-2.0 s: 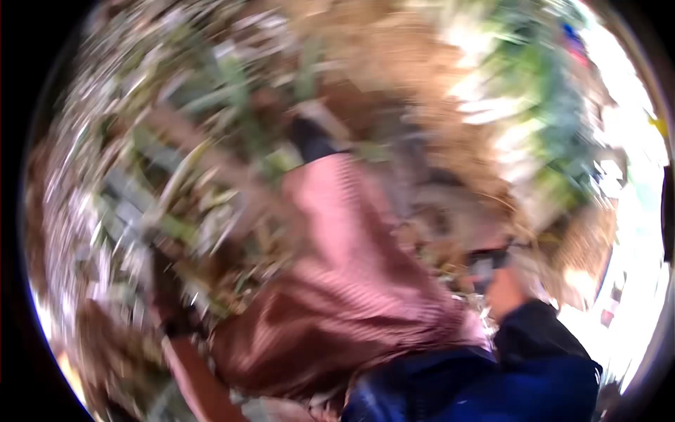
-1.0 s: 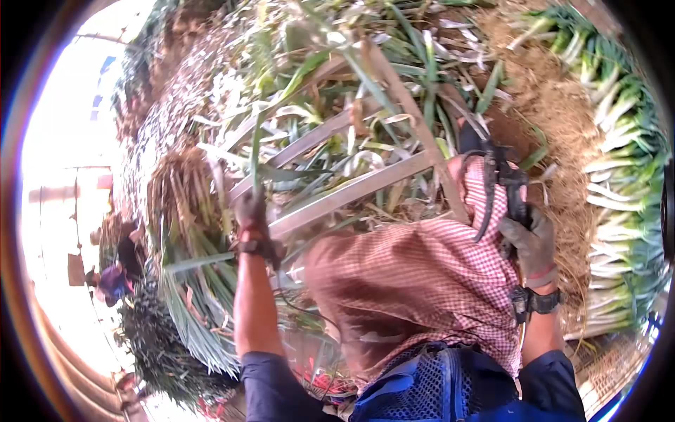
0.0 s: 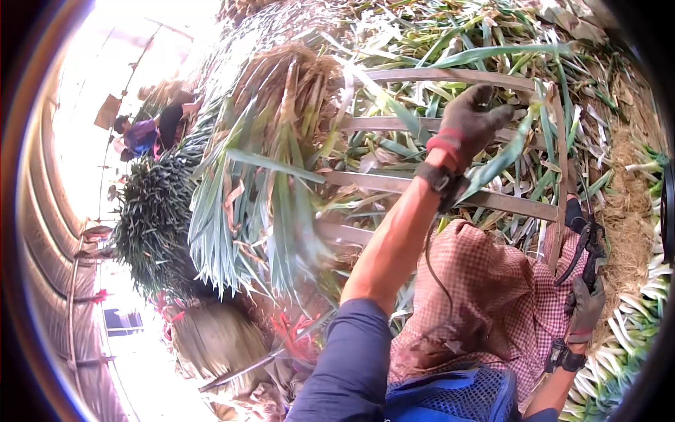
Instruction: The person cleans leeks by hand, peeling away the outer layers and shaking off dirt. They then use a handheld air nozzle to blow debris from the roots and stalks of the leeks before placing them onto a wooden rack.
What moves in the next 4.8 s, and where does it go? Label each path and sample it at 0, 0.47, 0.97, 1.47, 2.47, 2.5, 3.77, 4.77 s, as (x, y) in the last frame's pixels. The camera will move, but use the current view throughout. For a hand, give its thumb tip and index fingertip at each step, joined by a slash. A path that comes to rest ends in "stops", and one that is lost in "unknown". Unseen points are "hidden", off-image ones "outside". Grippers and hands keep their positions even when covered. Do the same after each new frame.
black air nozzle gun: (591, 253) (596, 252) (581, 247) (573, 240) (581, 246) (582, 244) (577, 273) (373, 355)
long loose green leaf: (503, 158) (486, 175) stops
left hand: (506, 108)/(492, 90) (290, 233)/(260, 228) (318, 234)/(314, 224) (344, 248)/(325, 242) (349, 291)/(337, 284) (349, 295)/(338, 288) (397, 351)/(398, 344) (358, 336)/(374, 341)
right hand: (581, 275)/(582, 279) (583, 272)/(583, 279) (573, 270)/(577, 257) (567, 262)/(569, 262) (578, 267)/(584, 255) (578, 266)/(586, 254) (580, 287)/(574, 281) (379, 359)/(376, 348)

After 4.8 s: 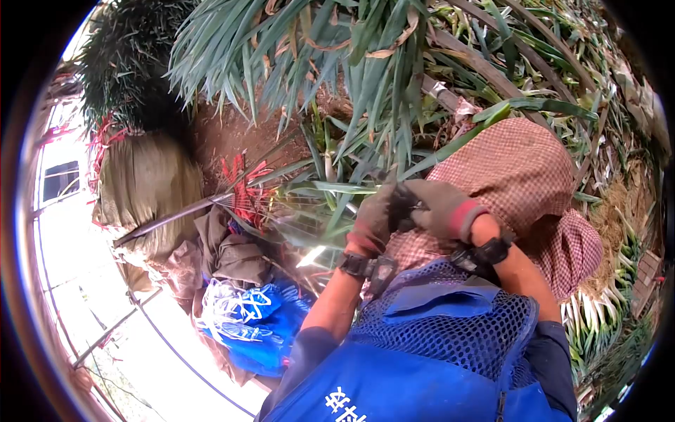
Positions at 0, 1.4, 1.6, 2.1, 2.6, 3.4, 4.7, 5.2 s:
black air nozzle gun: (399, 203) (380, 166) (410, 127) (329, 252) (389, 134) (336, 196) (391, 214) (346, 207)
left hand: (385, 172)/(401, 186) (381, 159)/(384, 154) (413, 116)/(417, 114) (355, 244)/(354, 248) (396, 132)/(399, 134) (351, 195)/(350, 194) (388, 220)/(391, 223) (356, 203)/(359, 205)
right hand: (414, 207)/(411, 191) (428, 190)/(425, 170) (436, 180)/(434, 164) (422, 184)/(421, 174) (431, 181)/(429, 173) (429, 177)/(428, 166) stops

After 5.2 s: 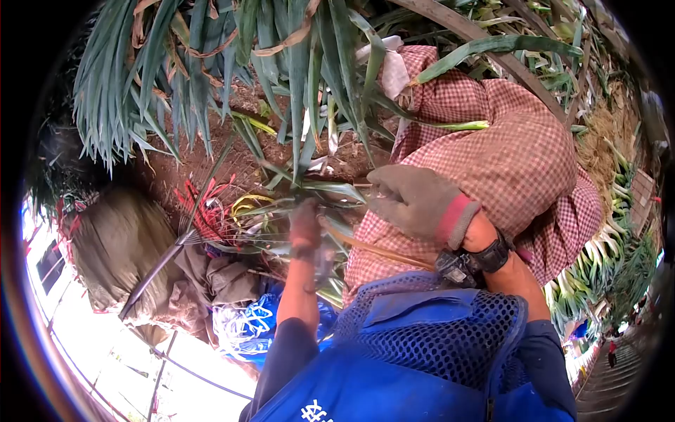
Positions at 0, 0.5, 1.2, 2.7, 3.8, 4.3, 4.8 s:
black air nozzle gun: (306, 209) (320, 241) (299, 152) (356, 125) (558, 269) (610, 236) (612, 123)
left hand: (315, 201)/(319, 201) (332, 233)/(334, 233) (304, 147)/(312, 151) (362, 105)/(369, 102) (538, 285)/(544, 256) (592, 273)/(596, 246) (324, 4)/outside
right hand: (375, 199)/(377, 182) (377, 197)/(376, 177) (378, 188)/(382, 180) (391, 181)/(390, 161) (512, 307)/(602, 233) (573, 306)/(597, 234) (607, 139)/(600, 121)

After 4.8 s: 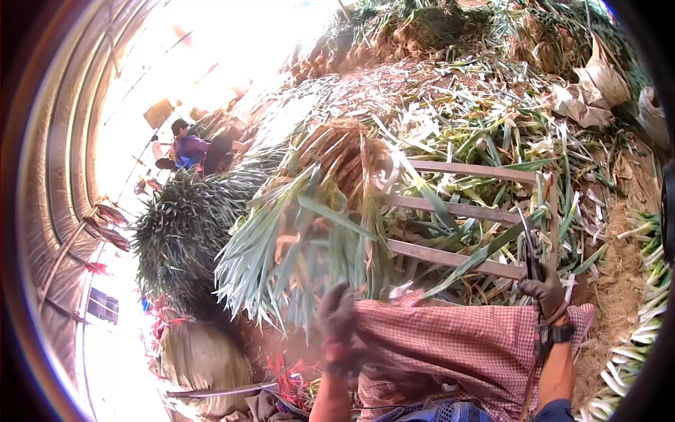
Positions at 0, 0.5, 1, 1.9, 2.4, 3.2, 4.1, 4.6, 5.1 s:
black air nozzle gun: (533, 264) (512, 271) (497, 278) (417, 297) (434, 270) (448, 281) (416, 268) (423, 215) (425, 256)
leek with long white stalk: hidden hidden hidden (337, 239) (365, 204) (405, 247) (396, 246) (400, 240) (398, 250)
left hand: (353, 292)/(349, 284) (368, 366)/(370, 369) (348, 360)/(349, 364) (274, 289)/(276, 288) (371, 225)/(364, 220) (408, 270)/(401, 253) (398, 280)/(394, 264) (398, 281)/(392, 265) (405, 274)/(400, 272)
right hand: (527, 280)/(525, 271) (506, 291)/(510, 280) (486, 298)/(490, 288) (404, 318)/(424, 292) (425, 291)/(441, 266) (442, 304)/(461, 270) (417, 286)/(426, 256) (424, 230)/(431, 205) (424, 275)/(433, 242)

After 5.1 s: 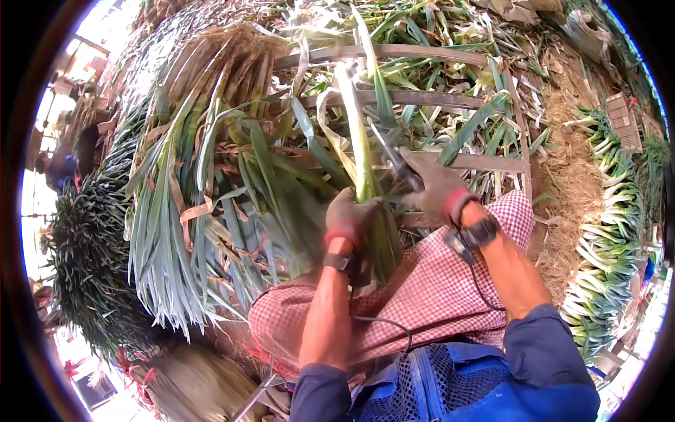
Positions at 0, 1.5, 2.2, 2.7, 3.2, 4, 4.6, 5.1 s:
black air nozzle gun: (401, 167) (397, 212) (356, 155) (418, 221) (418, 234) (443, 205) (425, 213) (399, 180)
leek with long white stalk: (363, 169) (344, 176) (339, 169) (339, 171) (345, 171) (412, 178) (392, 178) (388, 178)
left hand: (377, 197)/(365, 195) (338, 199)/(328, 201) (375, 193)/(353, 192) (373, 196)/(349, 196) (377, 205)/(360, 208) (434, 229)/(418, 219) (370, 187)/(369, 191) (378, 191)/(372, 189)
right hand: (408, 193)/(405, 144) (411, 233)/(398, 189) (373, 169)/(357, 135) (430, 246)/(420, 195) (429, 255)/(416, 219) (450, 230)/(443, 181) (433, 235)/(421, 184) (415, 204)/(401, 161)

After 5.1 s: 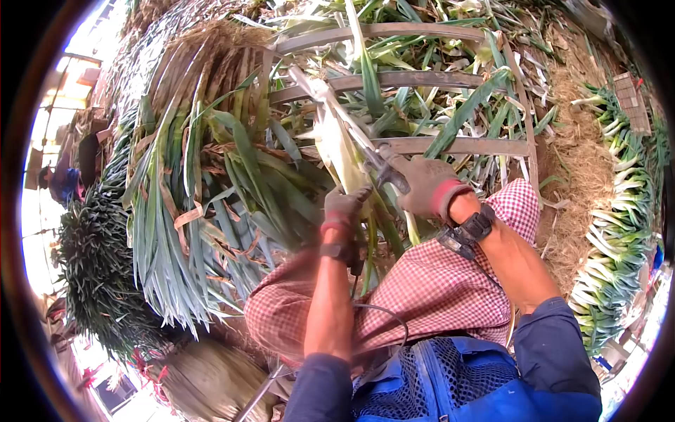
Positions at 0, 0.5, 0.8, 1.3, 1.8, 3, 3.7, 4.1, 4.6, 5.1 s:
black air nozzle gun: (386, 172) (428, 204) (432, 176) (428, 179) (436, 172) (381, 199) (366, 211) (340, 217) (363, 211) (376, 232)
leek with long white stalk: (378, 169) (381, 173) (445, 149) (419, 159) stops
peeled pale leek layers: (337, 150) (347, 145) (388, 142) (371, 141) (362, 99) (349, 52) stops
thick leek with brown skin: hidden hidden hidden hidden hidden (238, 131) (319, 178) (306, 182) (306, 182) (317, 183)
slender leek with brown skin: hidden hidden hidden hidden hidden hidden (289, 162) (267, 152) (256, 157) (259, 150)
left hand: (368, 183)/(362, 180) (394, 187)/(382, 190) (443, 217)/(433, 217) (390, 178)/(352, 163) (353, 128)/(347, 117) (266, 170)/(229, 170) (370, 245)/(356, 234) (262, 191)/(254, 192) (286, 194)/(281, 192) (354, 211)/(339, 215)
right hand: (404, 198)/(388, 151) (434, 235)/(425, 168) (438, 207)/(433, 147) (434, 206)/(428, 148) (442, 196)/(440, 151) (394, 231)/(379, 172) (381, 238)/(364, 176) (353, 245)/(334, 190) (373, 241)/(361, 185) (395, 258)/(378, 211)

